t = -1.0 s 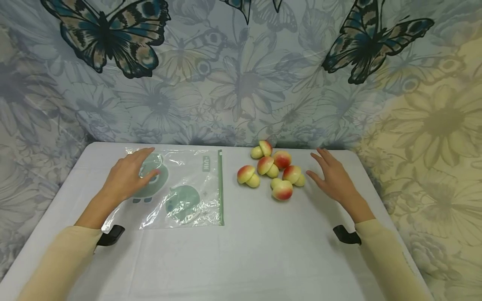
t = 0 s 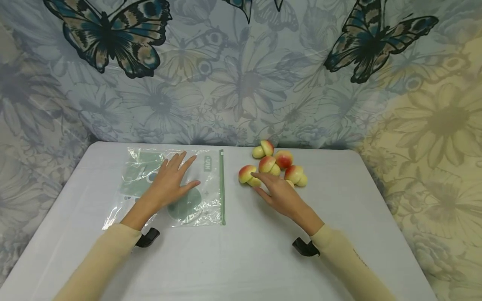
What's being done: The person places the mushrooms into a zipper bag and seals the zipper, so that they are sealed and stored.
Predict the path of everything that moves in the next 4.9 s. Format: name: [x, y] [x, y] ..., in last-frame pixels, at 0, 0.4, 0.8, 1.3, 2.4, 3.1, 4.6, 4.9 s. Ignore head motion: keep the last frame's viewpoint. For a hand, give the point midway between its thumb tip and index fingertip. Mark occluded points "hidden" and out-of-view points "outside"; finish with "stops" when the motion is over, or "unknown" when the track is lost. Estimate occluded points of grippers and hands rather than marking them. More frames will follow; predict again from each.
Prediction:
left hand: [203, 169] [213, 177] [225, 185] [231, 199] [229, 197] [212, 189] [194, 194] [193, 196]
right hand: [260, 183] [242, 192] [232, 188] [232, 180] [226, 177] [226, 175] [225, 181] [223, 181]

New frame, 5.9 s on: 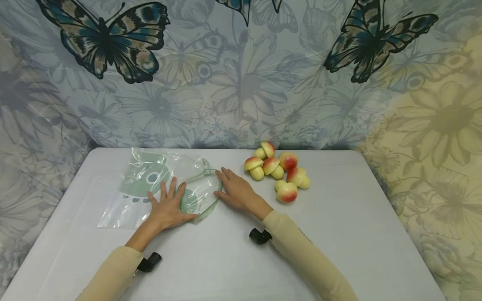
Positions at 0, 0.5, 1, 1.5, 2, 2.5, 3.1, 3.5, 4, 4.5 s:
right hand: [222, 182] [228, 175] [241, 169] [263, 161] [288, 160] [311, 166] [316, 179] [313, 181] [313, 181] [316, 179]

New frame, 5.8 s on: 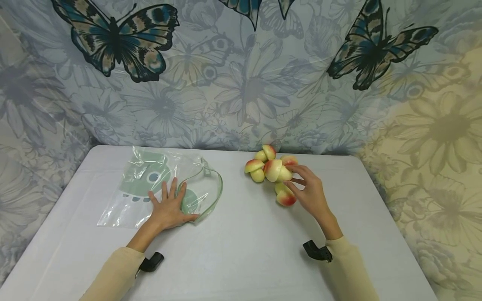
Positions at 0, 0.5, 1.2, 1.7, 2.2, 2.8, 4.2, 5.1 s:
red-capped yellow mushroom: [277, 171] [264, 173] [243, 178] [224, 183] [211, 182] [203, 175] [197, 171] [195, 167]
right hand: [293, 176] [280, 177] [256, 182] [238, 185] [224, 183] [217, 180] [204, 182] [201, 182]

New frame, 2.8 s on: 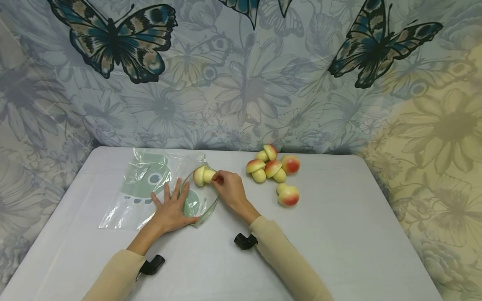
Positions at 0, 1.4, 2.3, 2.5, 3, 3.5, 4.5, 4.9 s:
red-capped yellow mushroom: [204, 176] [198, 171] stops
red-capped yellow mushroom: [288, 195] [288, 195] [288, 195] [288, 195] [288, 195] [288, 195] [290, 210] [279, 212]
right hand: [217, 180] [204, 183] [202, 183] [208, 181] [238, 169] [283, 175] [296, 199] [292, 208]

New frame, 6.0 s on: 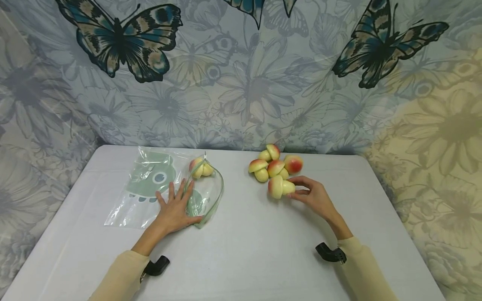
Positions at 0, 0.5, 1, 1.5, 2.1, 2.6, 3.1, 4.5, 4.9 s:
red-capped yellow mushroom: [280, 187] [265, 180] [240, 178] [214, 179] [210, 184] [209, 181] [204, 179] [203, 178] [202, 176]
right hand: [295, 189] [280, 182] [255, 178] [229, 179] [222, 184] [222, 184] [218, 184] [215, 179] [213, 178]

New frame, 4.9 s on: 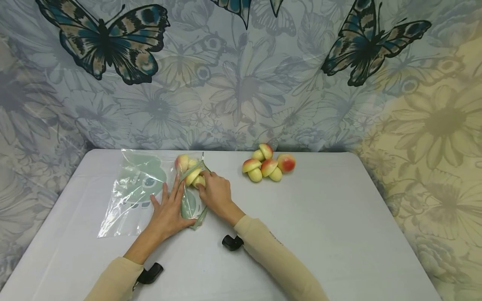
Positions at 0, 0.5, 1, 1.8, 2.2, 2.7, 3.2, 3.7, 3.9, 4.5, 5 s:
red-capped yellow mushroom: [271, 170] [271, 170] [271, 170] [271, 170] [271, 170] [271, 170] [272, 169] [269, 169] [269, 169] [272, 165] [259, 164]
right hand: [205, 179] [207, 178] [214, 176] [255, 161] [272, 162] [283, 170] [284, 174] [279, 173] [280, 172] [283, 168] [270, 168]

